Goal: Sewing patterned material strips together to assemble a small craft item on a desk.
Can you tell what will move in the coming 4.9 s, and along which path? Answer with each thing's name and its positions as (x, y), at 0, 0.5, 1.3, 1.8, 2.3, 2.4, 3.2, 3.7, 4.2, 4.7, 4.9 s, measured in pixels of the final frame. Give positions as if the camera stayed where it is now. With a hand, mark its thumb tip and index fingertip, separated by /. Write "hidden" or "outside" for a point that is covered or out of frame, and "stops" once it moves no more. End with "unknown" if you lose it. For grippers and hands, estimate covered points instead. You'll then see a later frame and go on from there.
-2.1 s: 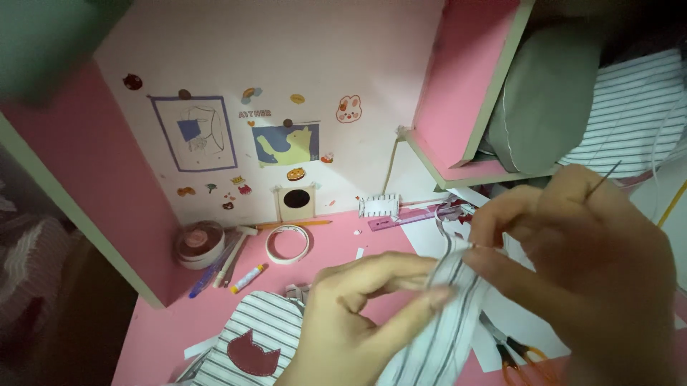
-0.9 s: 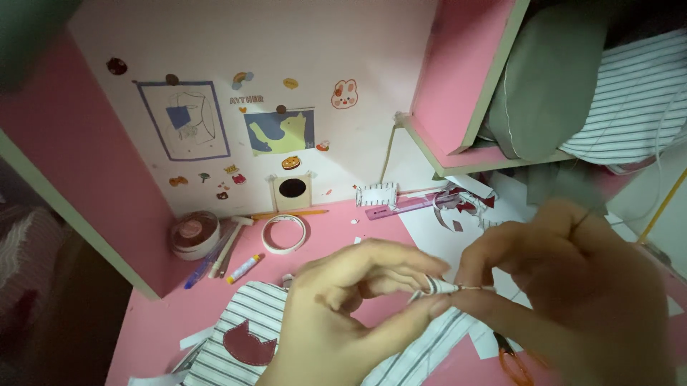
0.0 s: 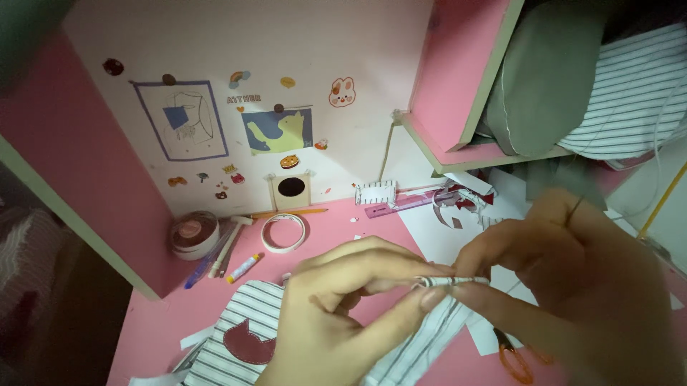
white striped fabric strip: (432, 324) (429, 321) (462, 289) (441, 288) (432, 301) (430, 312) (431, 309) (435, 315) (441, 333) stops
sewing needle with thread: (574, 208) (562, 212) (596, 252) (589, 235) (559, 240) (562, 239) (557, 238) (532, 254) (502, 273) (468, 294) (466, 290)
left hand: (440, 293)/(445, 273) (438, 285)/(441, 271) (454, 293)/(477, 253) (460, 292)/(441, 222) (447, 286)/(439, 272) (448, 288)/(440, 275) (441, 273)/(442, 267) (442, 287)/(443, 293) (453, 302)/(451, 306) (444, 302)/(442, 297) (442, 302)/(439, 292)
right hand: (461, 300)/(545, 271) (451, 285)/(478, 277) (476, 278)/(549, 291) (473, 291)/(531, 286) (458, 300)/(473, 281) (450, 300)/(477, 284) (450, 297)/(476, 284) (532, 272)/(512, 285) (511, 292)/(481, 302) (491, 266)/(468, 290) (487, 263)/(466, 288)

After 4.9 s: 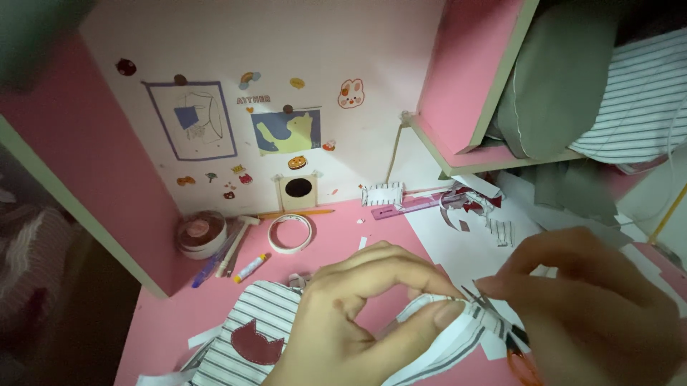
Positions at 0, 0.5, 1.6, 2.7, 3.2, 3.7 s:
white striped fabric strip: (451, 338) (458, 335) (456, 326) (404, 276) (394, 264) (445, 309)
sewing needle with thread: (479, 295) (471, 296) (458, 288) hidden hidden hidden
left hand: (457, 306)/(453, 297) (459, 310)/(457, 302) (457, 292)/(453, 293) (408, 244)/(408, 250) (398, 238)/(399, 242) (450, 280)/(447, 276)
right hand: (500, 268)/(479, 292) (503, 277)/(480, 294) (482, 273)/(470, 292) (580, 316)/(587, 331) unknown

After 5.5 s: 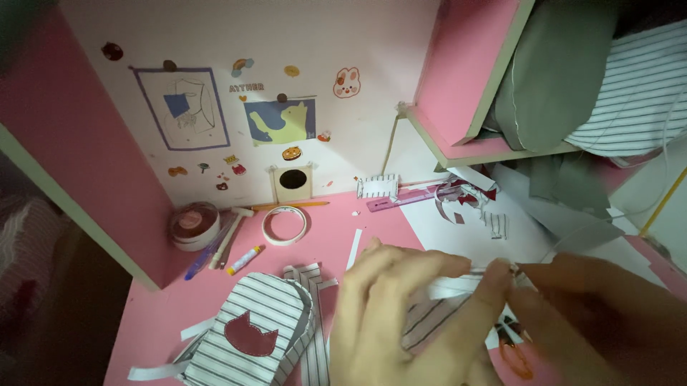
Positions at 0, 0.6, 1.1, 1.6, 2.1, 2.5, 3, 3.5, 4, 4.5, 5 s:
white striped fabric strip: (442, 306) (491, 304) (484, 260) (483, 255) (474, 248) (481, 245) (500, 258) (511, 228) (493, 269) (412, 297) (416, 297)
left hand: (473, 264)/(513, 265) (461, 290)/(480, 291) (462, 266)/(467, 272) (454, 251)/(522, 249) (418, 224)/(474, 215) (447, 235)/(537, 280) (464, 254)/(518, 298) (474, 271)/(514, 305) (455, 351)/(441, 307) (449, 280)/(445, 260) (454, 279)/(447, 272)
right hand: (508, 295)/(515, 295) (528, 247)/(526, 246) (524, 152)/(522, 148) (539, 137)/(538, 131) (556, 119)/(545, 119) (552, 121)/(552, 124) (561, 142)/(566, 160) (564, 127)/(563, 135) (555, 184)/(564, 193) (459, 274)/(469, 289) (471, 274)/(486, 270)

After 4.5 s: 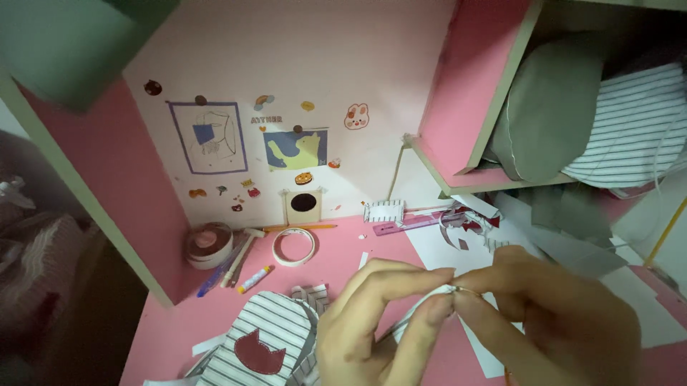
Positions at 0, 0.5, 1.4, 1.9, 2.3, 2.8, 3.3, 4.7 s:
white striped fabric strip: (416, 311) (421, 313) (414, 316) (415, 317) (440, 326) (467, 311) (471, 307) (421, 282)
sewing needle with thread: hidden hidden (466, 315) (468, 313) (472, 321) (468, 331) (475, 333) hidden
left hand: (447, 294)/(444, 277) (452, 295)/(447, 288) (448, 297)/(435, 297) (455, 296)/(439, 298) (457, 290)/(454, 306) (460, 294)/(452, 304) (445, 321)/(466, 323) (424, 288)/(408, 261)
right hand: (458, 293)/(468, 307) (471, 295)/(484, 291) (501, 346)/(489, 357) (482, 331)/(506, 370) (491, 341)/(517, 369) (503, 340)/(535, 363) (455, 333)/(482, 327) (497, 354)/(495, 331)

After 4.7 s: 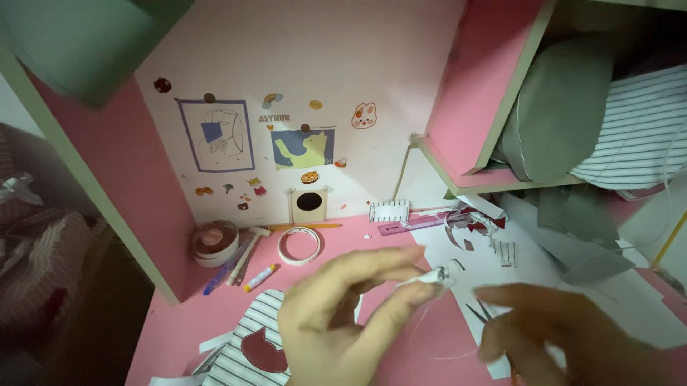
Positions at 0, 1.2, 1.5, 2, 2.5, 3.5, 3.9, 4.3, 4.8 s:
white striped fabric strip: (429, 279) outside outside outside outside (434, 270) (435, 285) (443, 300) (452, 295)
sewing needle with thread: hidden (511, 357) (527, 360) hidden hidden hidden hidden hidden hidden
left hand: (433, 285)/(417, 257) (461, 373)/(452, 357) (478, 375)/(467, 365) outside/(475, 370) (466, 373)/(463, 350) (427, 251)/(435, 246) (443, 259)/(441, 255) (453, 267)/(455, 255) (457, 270)/(454, 266)
right hand: (501, 353)/(499, 329) (487, 351)/(524, 360) (485, 357)/(536, 367) (483, 354)/(494, 350) (483, 346)/(534, 353) (467, 252)/(510, 247) (442, 284)/(461, 251) (450, 279)/(471, 248) (464, 276)/(522, 255)

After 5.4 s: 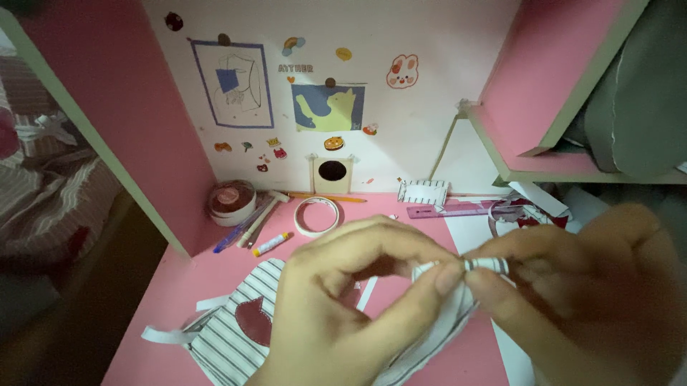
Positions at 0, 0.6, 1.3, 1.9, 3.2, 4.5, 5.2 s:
white striped fabric strip: (444, 316) (383, 289) (415, 300) (443, 309) (473, 285) (469, 329) (481, 337)
left hand: (452, 270)/(454, 266) (372, 221)/(373, 220) (422, 254)/(424, 250) (457, 274)/(454, 253) (481, 264)/(479, 262) (477, 303)/(501, 289) (506, 310)/(492, 304)
right hand: (474, 274)/(533, 264) (397, 330)/(450, 290) (438, 304)/(448, 276) (486, 270)/(497, 265) (509, 266)/(518, 259) (519, 284)/(515, 303) (514, 323)/(619, 251)

